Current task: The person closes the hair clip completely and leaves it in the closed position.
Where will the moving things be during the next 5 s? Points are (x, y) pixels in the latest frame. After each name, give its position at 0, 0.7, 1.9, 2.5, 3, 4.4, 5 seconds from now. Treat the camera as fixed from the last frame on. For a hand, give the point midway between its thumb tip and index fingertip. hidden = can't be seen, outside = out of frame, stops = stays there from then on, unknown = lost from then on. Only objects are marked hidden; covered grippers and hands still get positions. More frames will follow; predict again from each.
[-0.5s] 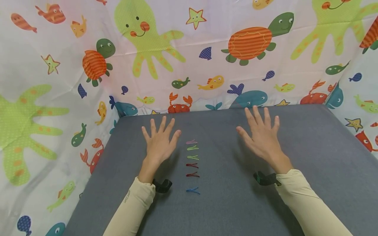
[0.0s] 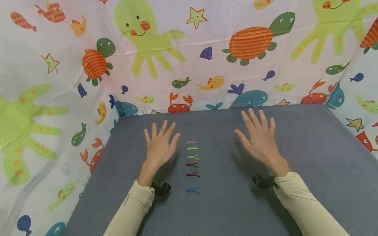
left hand: (179, 128) (181, 133) (186, 143) (187, 159) (188, 167) (189, 188) (189, 191)
right hand: (239, 121) (228, 130) (210, 153) (206, 162) (205, 173) (201, 190) (201, 191)

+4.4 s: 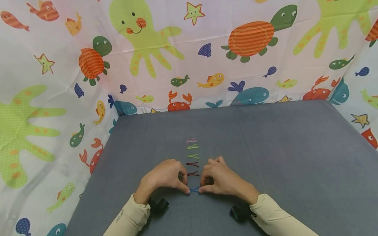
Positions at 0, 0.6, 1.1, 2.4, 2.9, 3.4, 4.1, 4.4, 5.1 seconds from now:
blue hair clip: (194, 190) (194, 190) (194, 189) (198, 179) (201, 170) (205, 163) (207, 157) stops
left hand: (189, 189) (189, 191) (190, 191) (195, 181) (199, 173) (202, 164) (205, 158) stops
right hand: (202, 190) (201, 192) (202, 191) (206, 181) (208, 174) (211, 168) (213, 160) (214, 159) (213, 153)

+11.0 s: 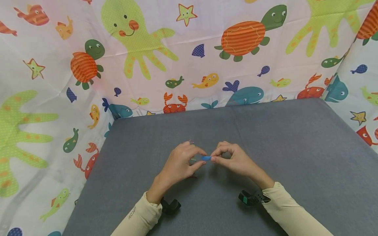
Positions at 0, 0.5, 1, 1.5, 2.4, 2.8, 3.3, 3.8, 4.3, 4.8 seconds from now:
blue hair clip: (207, 159) (207, 159) (207, 156) (207, 157) (208, 159) (209, 160) (210, 162) (209, 166) (210, 168) (209, 170)
left hand: (207, 159) (207, 159) (205, 158) (206, 158) (207, 159) (208, 161) (208, 163) (208, 166) (209, 169) (209, 170)
right hand: (212, 159) (212, 159) (213, 155) (212, 157) (213, 159) (213, 161) (213, 163) (213, 166) (213, 169) (214, 171)

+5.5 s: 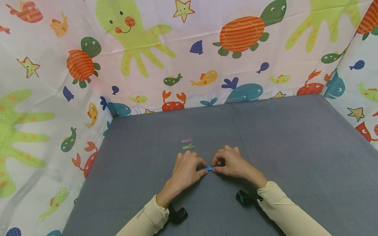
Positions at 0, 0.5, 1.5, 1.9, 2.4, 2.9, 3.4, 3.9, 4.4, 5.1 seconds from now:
left hand: (209, 169) (209, 169) (209, 169) (207, 165) (200, 160) (195, 162) (191, 167) (187, 172) (186, 174) (187, 175)
right hand: (214, 169) (214, 169) (214, 169) (213, 167) (211, 164) (204, 167) (200, 172) (197, 173) stops

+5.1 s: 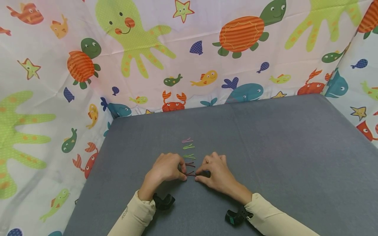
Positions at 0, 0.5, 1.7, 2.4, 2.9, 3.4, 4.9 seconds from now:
dark red hair clip: (190, 174) (191, 174) (197, 165) (198, 159) (202, 157) stops
left hand: (187, 175) (187, 176) (195, 167) (197, 161) (201, 159) (203, 159) (204, 157)
right hand: (196, 176) (195, 176) (201, 166) (202, 161) (207, 159) (209, 156) (208, 156)

